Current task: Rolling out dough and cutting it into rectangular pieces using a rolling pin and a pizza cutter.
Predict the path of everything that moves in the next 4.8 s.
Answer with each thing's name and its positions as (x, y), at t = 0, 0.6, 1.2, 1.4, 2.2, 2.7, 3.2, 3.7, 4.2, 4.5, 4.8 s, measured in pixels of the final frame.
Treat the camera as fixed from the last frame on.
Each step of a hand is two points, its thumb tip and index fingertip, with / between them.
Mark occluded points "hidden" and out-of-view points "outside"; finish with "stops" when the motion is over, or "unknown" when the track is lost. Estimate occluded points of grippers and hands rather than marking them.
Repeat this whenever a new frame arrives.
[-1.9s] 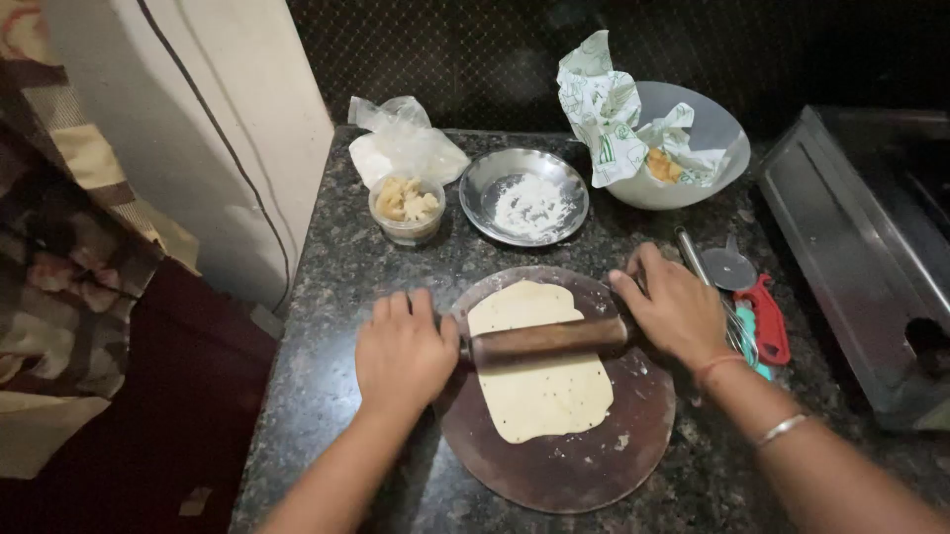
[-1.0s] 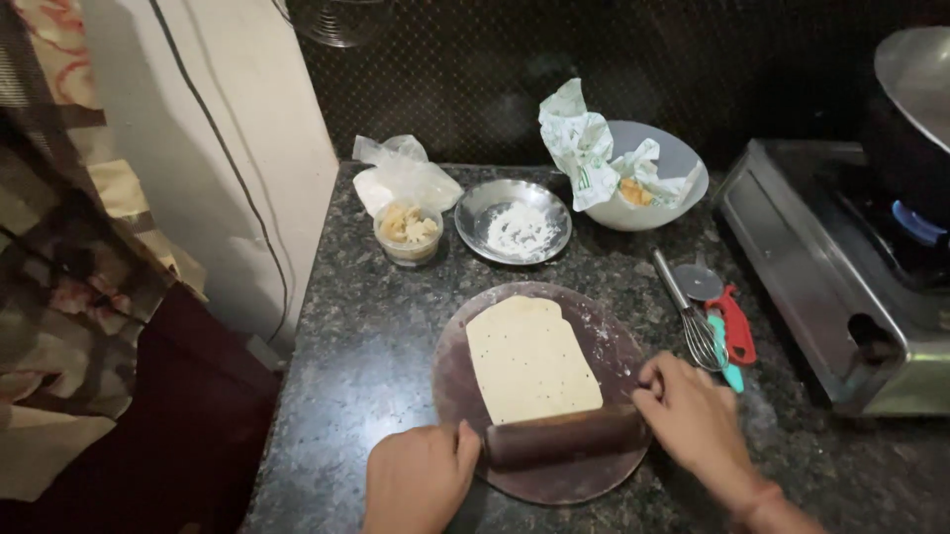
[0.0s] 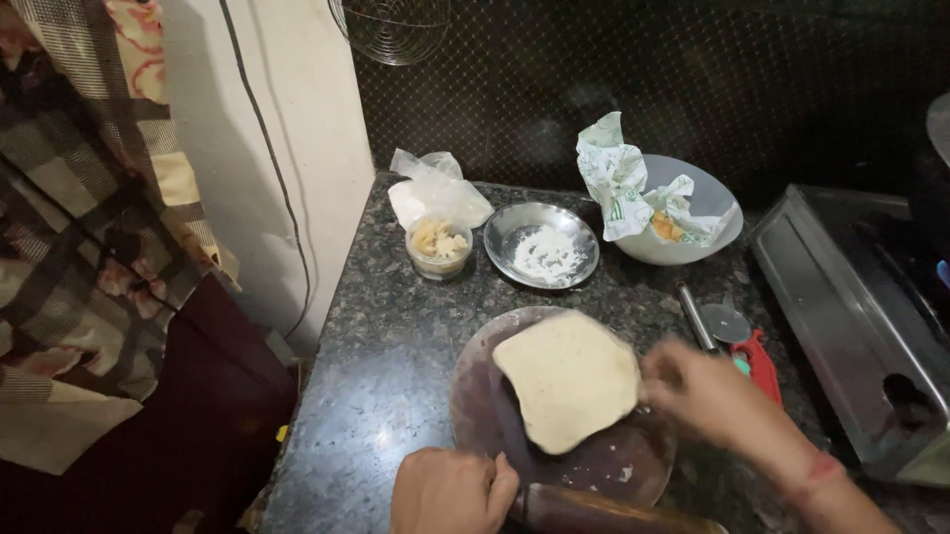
dark wooden rolling pin: (616, 515) (563, 377) (554, 345) (557, 357) (581, 423) (546, 340) (555, 349) (572, 414) (564, 373) (557, 342) (555, 337)
left hand: (505, 465)/(482, 489) (468, 331)/(454, 334) (472, 287)/(457, 288) (473, 313)/(450, 307) (481, 412)/(464, 403) (445, 290)/(427, 280) (459, 310)/(442, 303) (479, 397)/(454, 393) (466, 328)/(453, 327) (472, 280)/(459, 294) (475, 276)/(459, 288)
right hand: (638, 388)/(653, 371) (633, 317)/(638, 310) (616, 281)/(628, 276) (622, 301)/(634, 296) (658, 384)/(668, 383) (614, 271)/(621, 269) (622, 305)/(631, 292) (658, 386)/(670, 372) (646, 322)/(655, 318) (634, 290)/(642, 292) (626, 287)/(634, 289)

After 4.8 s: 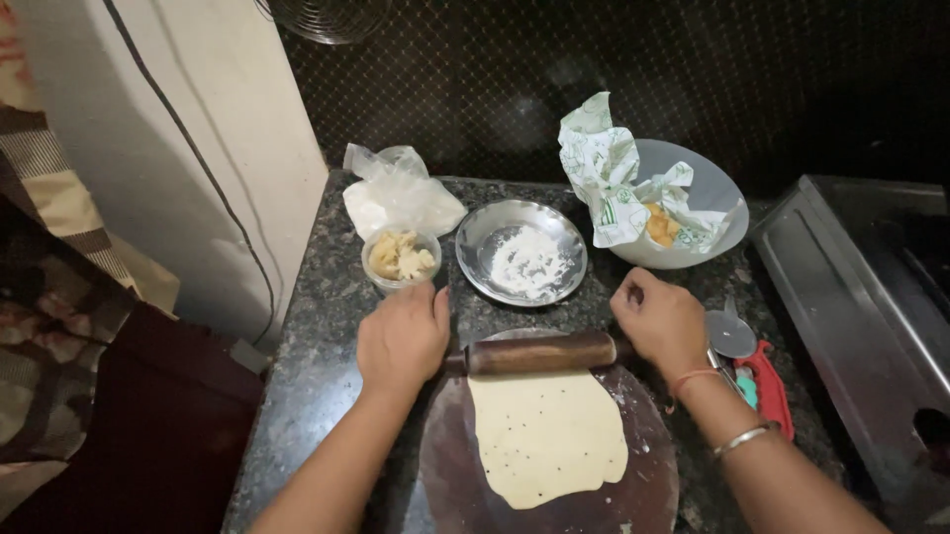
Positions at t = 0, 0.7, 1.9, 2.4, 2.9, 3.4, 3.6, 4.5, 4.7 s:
dark wooden rolling pin: (540, 355) (553, 458) (534, 405) (547, 439) (531, 358) (545, 382) (549, 401) (572, 479) (579, 509)
left hand: (444, 291)/(427, 305) (432, 445)/(413, 482) (429, 386)/(405, 384) (431, 398)/(411, 416) (435, 284)/(423, 301) (459, 337)/(415, 328) (466, 372)/(419, 367) (459, 484)/(440, 505) (461, 485)/(440, 514)
right hand: (617, 291)/(627, 291) (643, 397)/(652, 398) (645, 373)/(649, 375) (667, 387)/(672, 386) (635, 289)/(641, 291) (648, 330)/(655, 326) (667, 366)/(671, 364) (670, 421)/(678, 418) (578, 368)/(580, 340)

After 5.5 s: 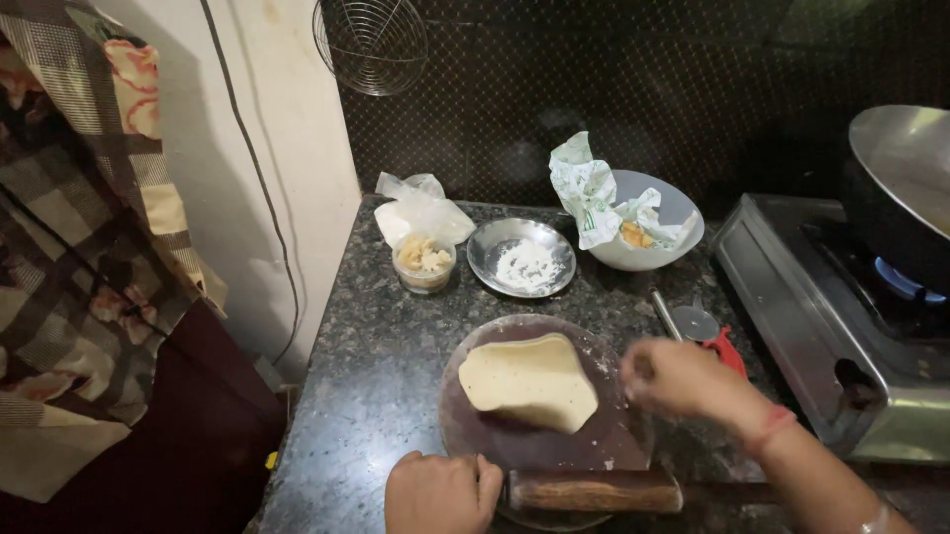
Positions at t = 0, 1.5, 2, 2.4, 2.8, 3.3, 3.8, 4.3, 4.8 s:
dark wooden rolling pin: (591, 491) (532, 410) (506, 347) (529, 387) (556, 440) (520, 364) (508, 349) (536, 396) (556, 447)
left hand: (486, 461)/(467, 486) (442, 411)/(430, 441) (424, 315)/(413, 328) (446, 384)/(429, 382) (474, 450)/(454, 436) (436, 331)/(416, 331) (427, 311)/(411, 307) (448, 387)/(430, 396) (474, 427)/(445, 464)
right hand: (631, 389)/(631, 378) (591, 355)/(590, 341) (556, 285)/(564, 276) (599, 351)/(604, 348) (629, 396)/(633, 392) (570, 306)/(578, 297) (559, 289)/(570, 280) (600, 349)/(608, 344) (517, 335)/(529, 307)

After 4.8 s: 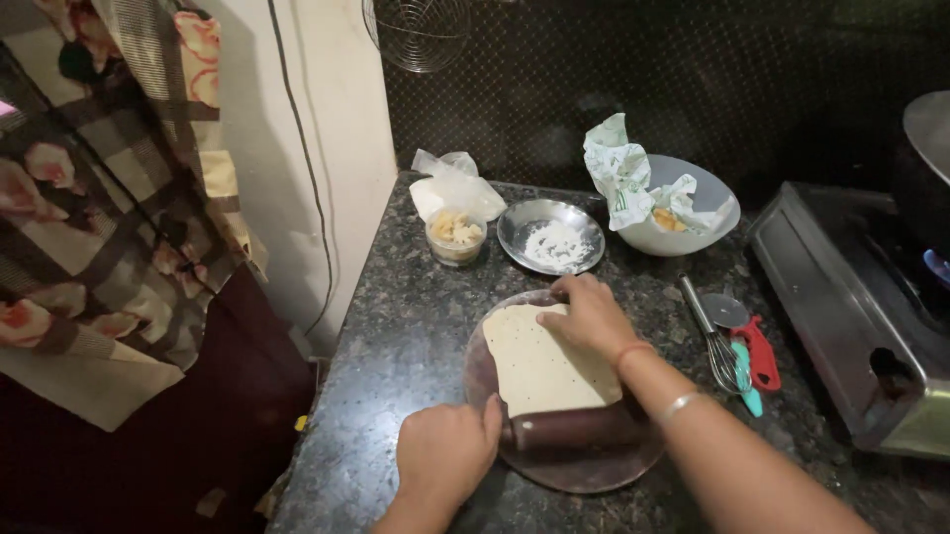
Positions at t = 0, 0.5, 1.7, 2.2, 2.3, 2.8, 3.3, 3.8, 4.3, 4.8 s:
dark wooden rolling pin: (579, 429) (611, 476) (548, 334) (581, 427) (580, 423) (561, 340) (554, 360) (549, 356) (542, 330) (564, 403)
left hand: (497, 403)/(466, 438) (511, 426)/(484, 459) (480, 275)/(466, 292) (502, 399)/(482, 389) (499, 388)/(478, 376) (490, 268)/(474, 272) (473, 325)/(451, 320) (469, 323)/(445, 319) (467, 279)/(454, 286) (482, 380)/(467, 381)
right hand: (544, 318)/(557, 291) (581, 295)/(577, 288) (620, 286)/(631, 288) (682, 410)/(686, 402) (676, 402)/(680, 396) (628, 300)/(644, 289) (619, 325)/(626, 319) (610, 310)/(616, 304) (601, 288)/(613, 281) (651, 388)/(657, 386)

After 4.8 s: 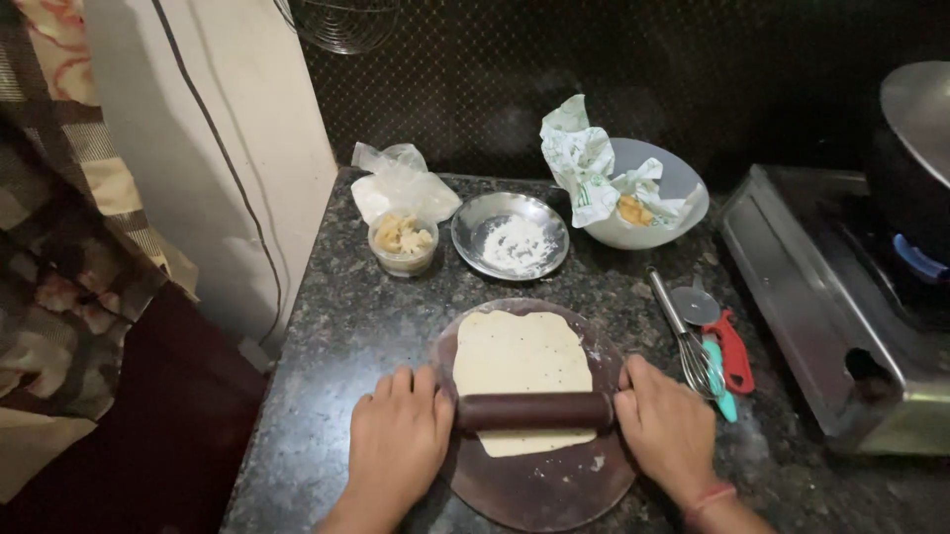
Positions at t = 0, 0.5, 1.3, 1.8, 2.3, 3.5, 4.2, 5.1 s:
dark wooden rolling pin: (534, 412) (536, 418) (507, 330) (522, 366) (545, 432) (559, 523) (498, 387) (512, 420)
flat sheet of speckled dough: (522, 377) (522, 377) (522, 377) (522, 377) (522, 377) (522, 377) (522, 377) (502, 393)
left hand: (444, 396)/(428, 397) (428, 377)/(405, 371) (423, 265)/(408, 282) (438, 325)/(409, 320) (445, 418)/(425, 428) (466, 483)/(436, 510) (394, 353)/(385, 373) (418, 407)/(394, 443)
right hand: (626, 388)/(632, 385) (619, 372)/(624, 365) (572, 265)/(584, 265) (603, 335)/(614, 332) (635, 391)/(645, 393) (631, 427)/(626, 418) (578, 317)/(588, 315) (537, 353)/(552, 328)

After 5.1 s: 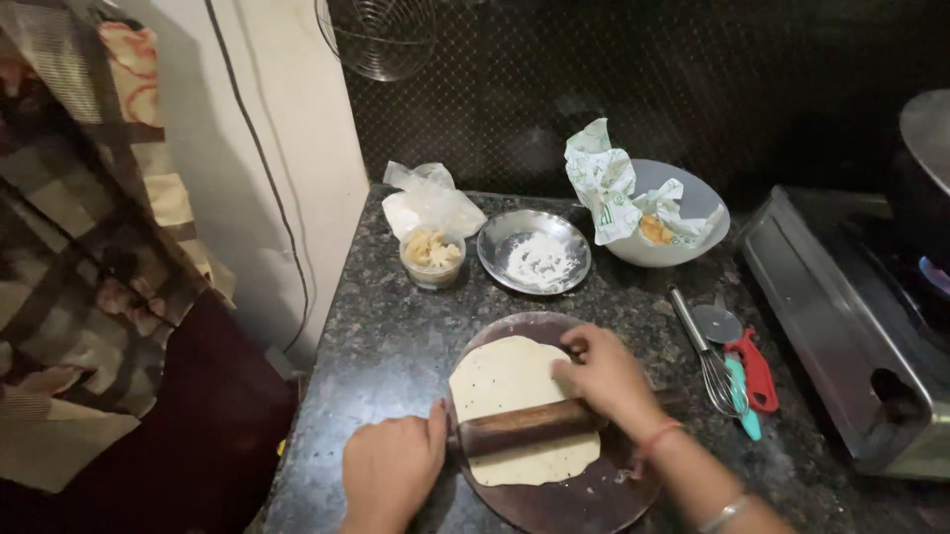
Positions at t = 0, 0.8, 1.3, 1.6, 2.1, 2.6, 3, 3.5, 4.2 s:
dark wooden rolling pin: (531, 427) (560, 442) (530, 369) (528, 338) (550, 425) (560, 346) (564, 371) (576, 427) (539, 396)
flat sheet of speckled dough: (522, 400) (551, 383) stops
left hand: (441, 412)/(418, 447) (457, 415)/(436, 450) (447, 309)/(437, 322) (458, 275)/(440, 289) (468, 384)/(446, 385) (486, 281)/(472, 282) (499, 321)/(470, 308) (487, 402)/(467, 400) (439, 352)/(425, 355)
right hand: (555, 364)/(570, 340) (624, 382)/(624, 368) (599, 315)/(613, 306) (592, 278)/(605, 273) (646, 385)/(650, 381) (638, 309)/(652, 295) (652, 349)/(663, 350) (682, 432)/(687, 434) (625, 364)/(633, 317)

